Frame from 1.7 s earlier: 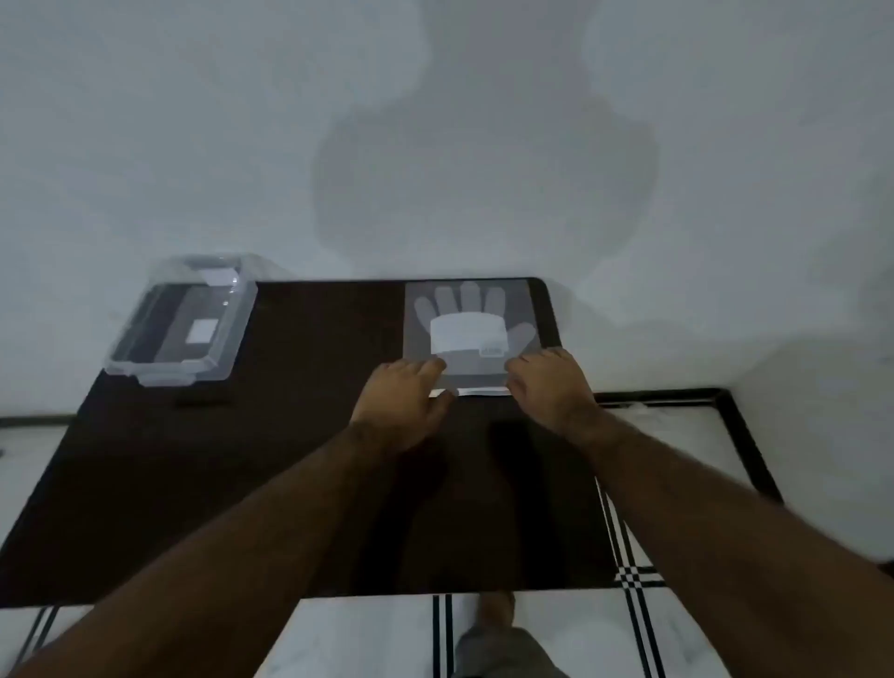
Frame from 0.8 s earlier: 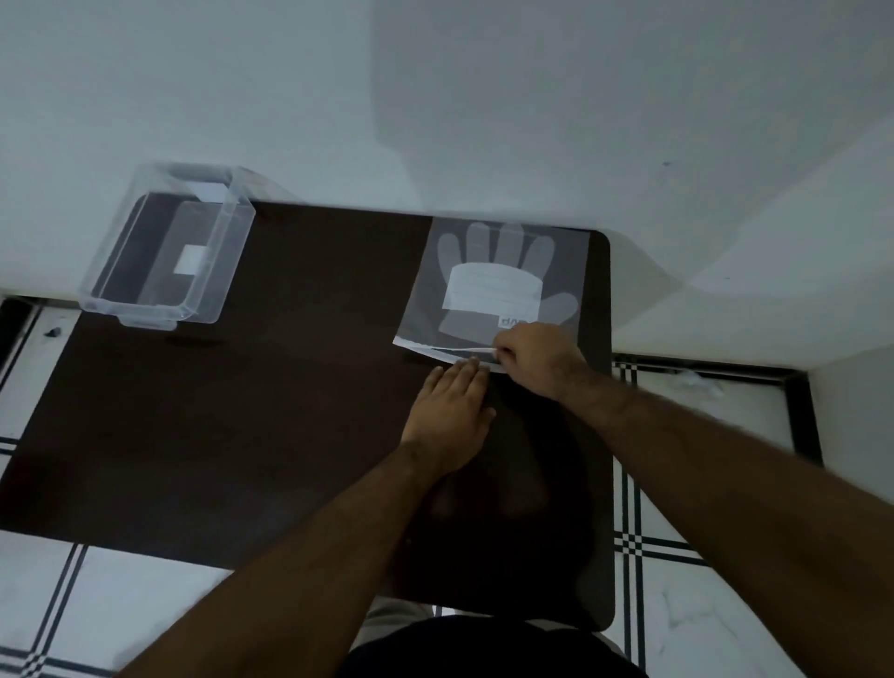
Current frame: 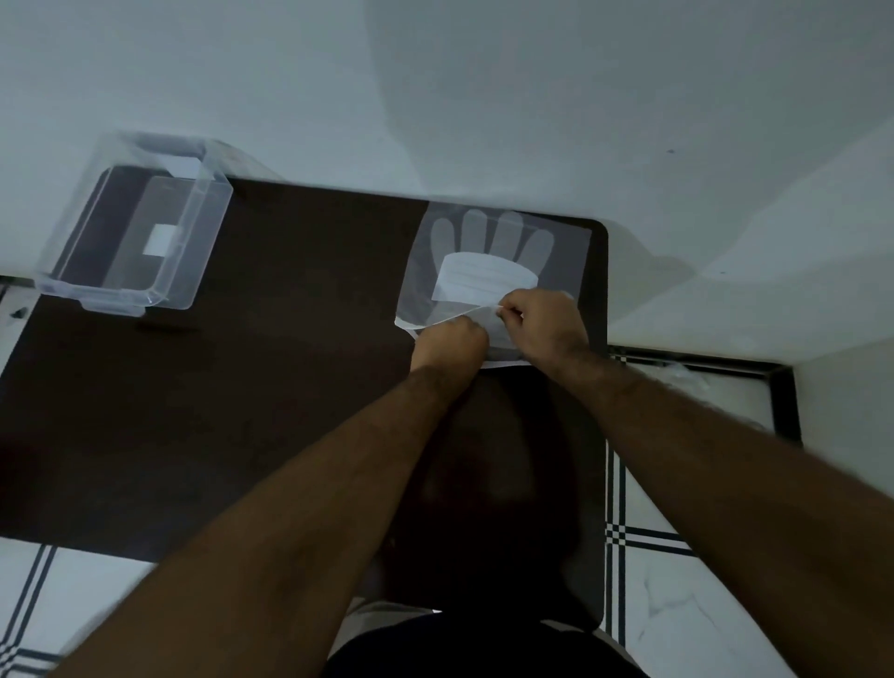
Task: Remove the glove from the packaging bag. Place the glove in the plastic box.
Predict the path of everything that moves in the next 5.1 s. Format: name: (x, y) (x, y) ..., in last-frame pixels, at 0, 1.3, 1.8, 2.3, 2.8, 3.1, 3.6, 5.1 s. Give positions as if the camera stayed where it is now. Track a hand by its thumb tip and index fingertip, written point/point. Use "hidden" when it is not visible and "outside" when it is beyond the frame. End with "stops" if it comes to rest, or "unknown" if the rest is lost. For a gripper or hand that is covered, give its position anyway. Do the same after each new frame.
clear zip packaging bag: (492, 284) (484, 280) (477, 295) stops
clear disposable plastic glove: (485, 282) (473, 338) (459, 437) (425, 471) (417, 481) (417, 481) (415, 488) (423, 484)
left hand: (467, 336)/(467, 336) (474, 406)/(467, 396) (449, 505)/(443, 503) (422, 565)/(413, 562) (367, 572)/(374, 544) (340, 558)/(354, 545) (327, 543)/(336, 532) (405, 542)/(410, 511)
right hand: (500, 306)/(501, 306) (484, 319)/(499, 307) (485, 343)/(495, 311) (451, 488)/(453, 451) (421, 543)/(426, 501) (361, 561)/(379, 549) (376, 538)/(376, 543) (441, 508)/(443, 514)

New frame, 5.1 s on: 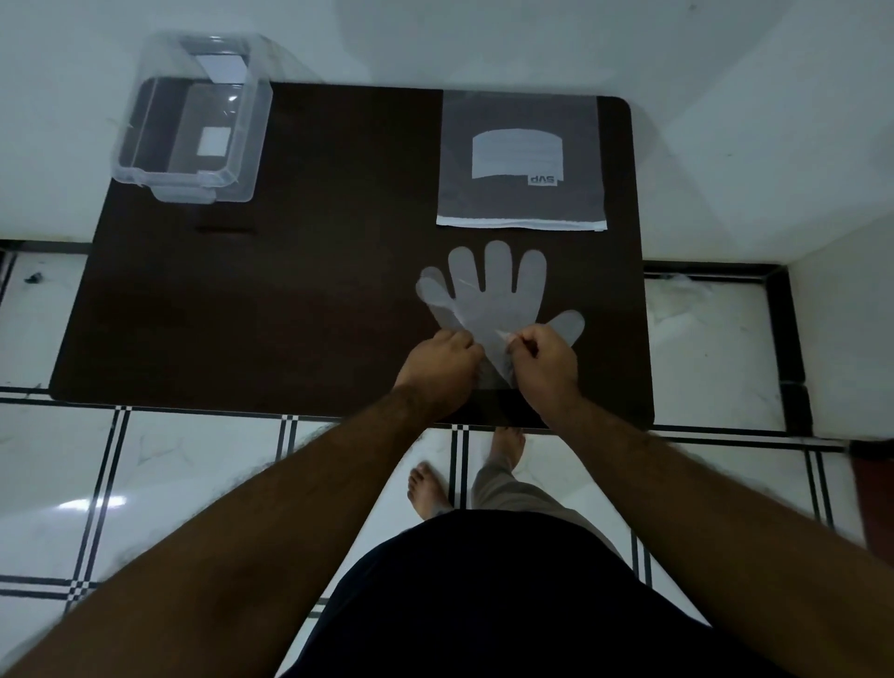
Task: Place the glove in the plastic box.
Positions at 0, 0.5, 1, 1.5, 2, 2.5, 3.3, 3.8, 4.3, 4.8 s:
clear disposable plastic glove: (496, 316) (505, 309) (520, 306) (556, 272) (581, 201) (526, 62) (430, 42) (302, 33) outside outside
left hand: (482, 371)/(481, 350) (500, 372)/(510, 342) (501, 374)/(508, 350) (502, 356)/(515, 330) (516, 165)/(547, 47) (514, 17)/(513, 1) outside outside outside outside
right hand: (512, 338)/(514, 344) (540, 319)/(548, 318) (553, 319)/(571, 303) (586, 254)/(608, 237) (579, 144)/(582, 95) outside outside outside outside outside

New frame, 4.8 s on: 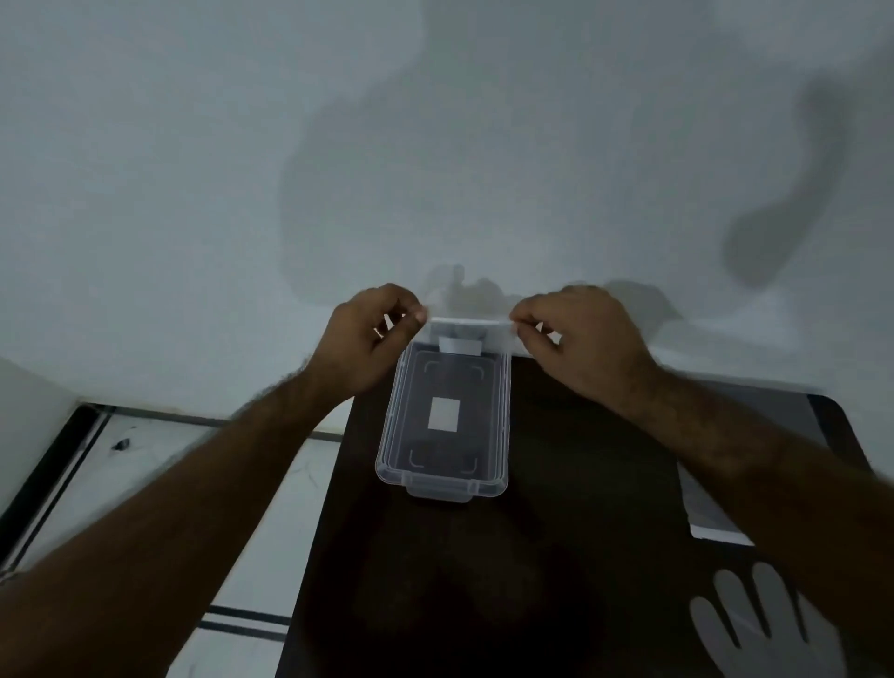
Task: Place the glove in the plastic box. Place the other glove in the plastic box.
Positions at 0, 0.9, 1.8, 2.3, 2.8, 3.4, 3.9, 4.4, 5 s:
clear disposable plastic glove: (468, 313) (447, 396) (448, 398) (448, 400) (451, 417) stops
clear disposable plastic glove: (768, 632) (768, 632) (768, 632) (768, 632) (768, 632) (772, 676) outside outside (668, 541)
left hand: (418, 313)/(415, 315) (413, 430)/(416, 425) (435, 428)/(415, 430) (407, 458)/(408, 435) (459, 474)/(442, 468) outside outside outside (731, 535)/(733, 536)
right hand: (523, 324)/(517, 320) (475, 443)/(483, 448) (457, 445)/(465, 432) (483, 460)/(474, 421) (516, 467)/(518, 446) outside outside outside (848, 530)/(840, 518)

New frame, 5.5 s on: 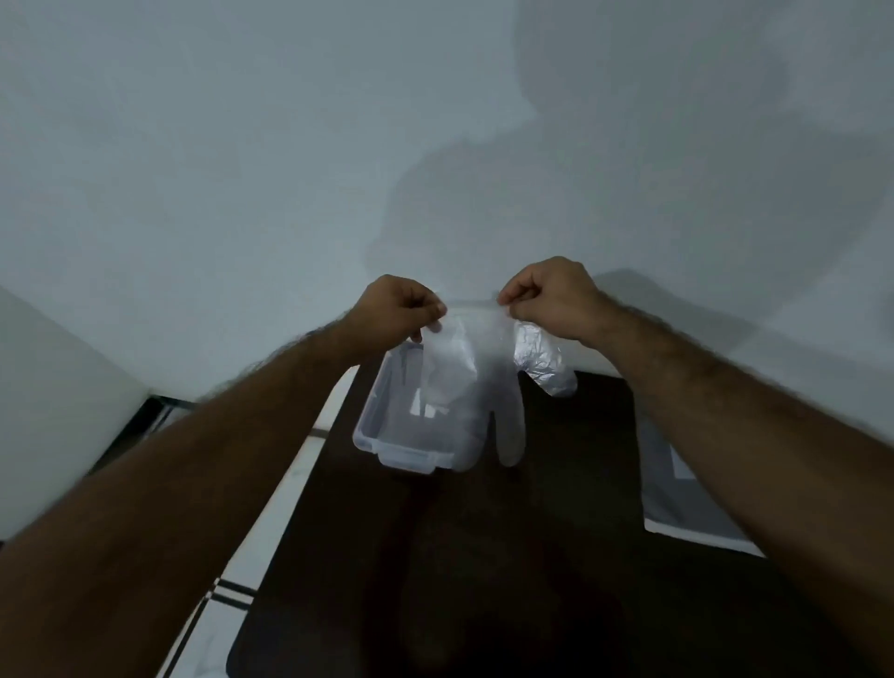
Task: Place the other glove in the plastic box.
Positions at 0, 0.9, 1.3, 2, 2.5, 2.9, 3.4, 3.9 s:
clear disposable plastic glove: (478, 370) (436, 263) (433, 330) (434, 391) stops
left hand: (439, 308)/(438, 316) (381, 279)/(388, 276) (390, 361)/(395, 362) (390, 420)/(391, 421) (397, 434)/(393, 433) (404, 423)/(388, 431) (413, 399)/(392, 402) (398, 401)/(395, 401)
right hand: (515, 315)/(506, 304) (448, 288)/(444, 279) (441, 374)/(437, 374) (437, 437)/(434, 426) (427, 440)/(429, 430) (432, 436)/(431, 424) stops

